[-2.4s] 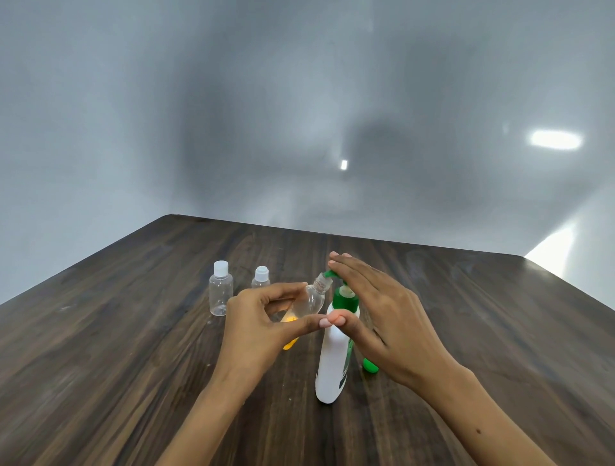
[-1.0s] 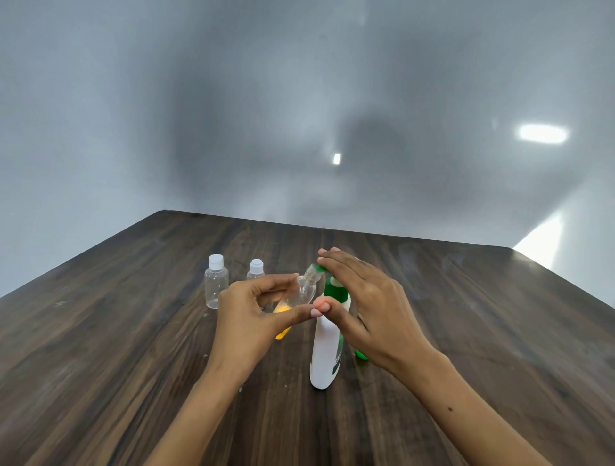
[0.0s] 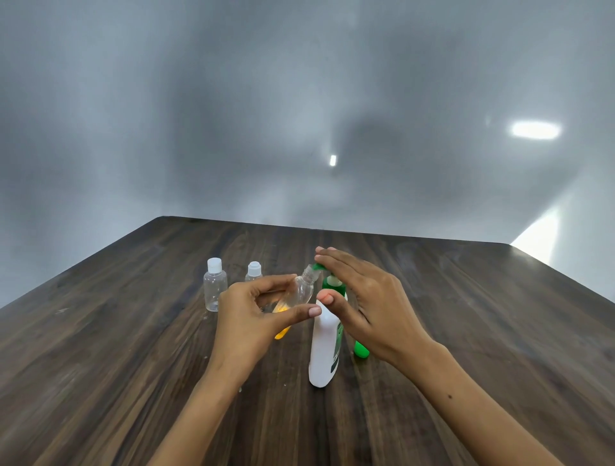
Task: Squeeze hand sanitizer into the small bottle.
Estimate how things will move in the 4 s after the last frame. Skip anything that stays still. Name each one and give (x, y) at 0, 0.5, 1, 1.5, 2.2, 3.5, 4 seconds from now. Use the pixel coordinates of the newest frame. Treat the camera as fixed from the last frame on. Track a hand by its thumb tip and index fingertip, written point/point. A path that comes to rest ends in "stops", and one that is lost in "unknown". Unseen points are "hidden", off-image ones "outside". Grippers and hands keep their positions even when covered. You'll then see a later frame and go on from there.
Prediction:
right hand: (320, 280)/(313, 254) (318, 284)/(313, 252) (314, 280)/(311, 255) (313, 288)/(313, 256) (310, 294)/(312, 252) (313, 290)/(311, 251) (314, 285)/(311, 252)

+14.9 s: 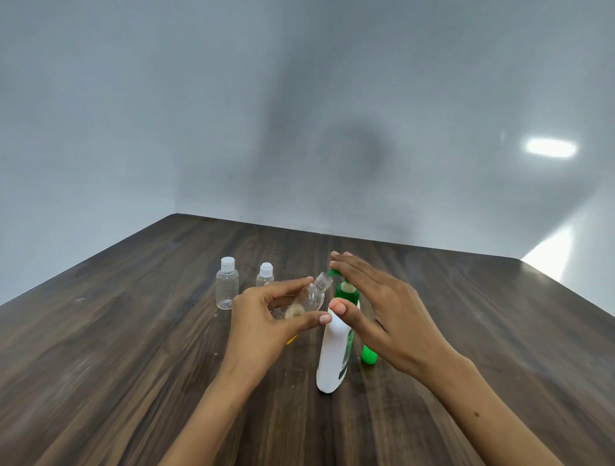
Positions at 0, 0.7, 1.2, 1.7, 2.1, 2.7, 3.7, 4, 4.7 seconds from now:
right hand: (335, 296)/(325, 257) (330, 291)/(322, 261) (331, 292)/(323, 261) (331, 294)/(324, 260) (325, 307)/(326, 260) (322, 307)/(325, 261) (334, 299)/(326, 254) (330, 298)/(326, 258) (331, 294)/(325, 260)

